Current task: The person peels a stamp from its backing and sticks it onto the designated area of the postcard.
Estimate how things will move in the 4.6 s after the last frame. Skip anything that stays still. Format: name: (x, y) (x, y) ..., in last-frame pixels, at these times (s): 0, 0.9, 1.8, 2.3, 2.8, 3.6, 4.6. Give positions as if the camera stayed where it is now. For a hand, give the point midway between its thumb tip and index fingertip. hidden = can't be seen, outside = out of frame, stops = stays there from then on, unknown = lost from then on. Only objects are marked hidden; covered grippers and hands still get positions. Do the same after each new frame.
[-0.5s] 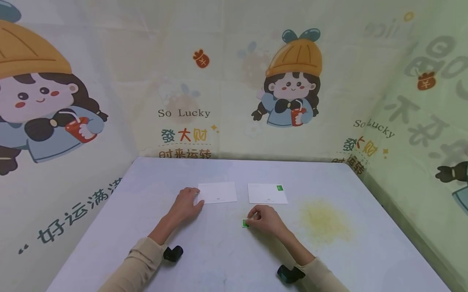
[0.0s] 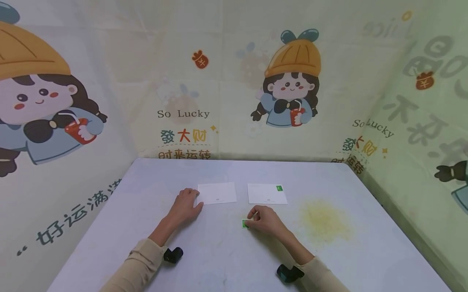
green postage stamp: (245, 223) (245, 223) (246, 222) (247, 217) (248, 214) (250, 213) (247, 222)
left hand: (198, 201) (197, 201) (196, 201) (196, 200) (200, 203) (224, 218) (240, 223)

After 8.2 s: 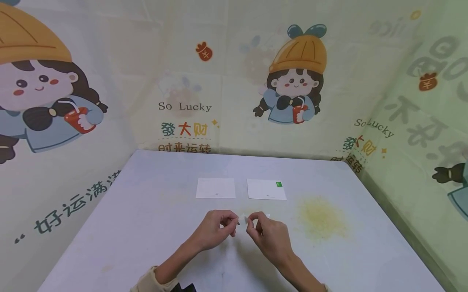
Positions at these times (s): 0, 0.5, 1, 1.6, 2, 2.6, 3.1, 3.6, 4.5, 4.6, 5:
green postage stamp: (240, 221) (239, 217) (238, 217) (239, 220) (239, 222) (242, 220) (243, 219) (242, 213) (238, 203) (238, 202) (237, 198)
small translucent stamp backing: (246, 220) (247, 242) stops
left hand: (237, 227) (234, 224) (233, 224) (235, 225) (236, 225) (231, 214) (226, 211) (218, 208) (209, 200) (208, 199) (205, 195)
right hand: (251, 225) (251, 224) (244, 228) (241, 232) (242, 230) (245, 226) (246, 223) (244, 217) (240, 204) (239, 203) (238, 199)

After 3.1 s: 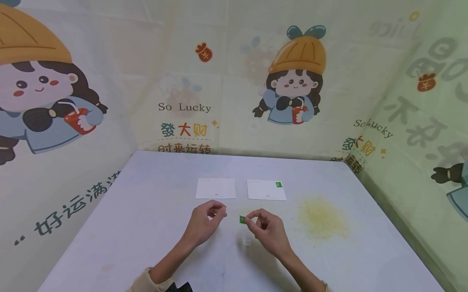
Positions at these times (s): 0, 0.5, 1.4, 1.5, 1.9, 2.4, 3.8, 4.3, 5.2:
green postage stamp: (243, 220) (242, 213) (238, 203) (238, 202) (237, 198) (234, 193) (232, 184) stops
left hand: (226, 212) (218, 208) (209, 200) (208, 199) (205, 196) (201, 194) stops
right hand: (245, 224) (244, 217) (240, 205) (239, 204) (238, 199) (236, 195) (234, 184) stops

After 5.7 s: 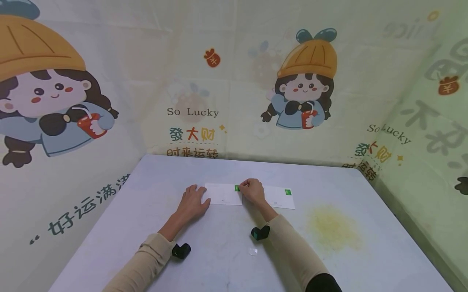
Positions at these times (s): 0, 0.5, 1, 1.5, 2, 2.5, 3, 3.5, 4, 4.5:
right hand: (240, 189) (240, 189) (241, 188) (242, 184) (242, 185) (239, 187) (234, 191) (230, 195) stops

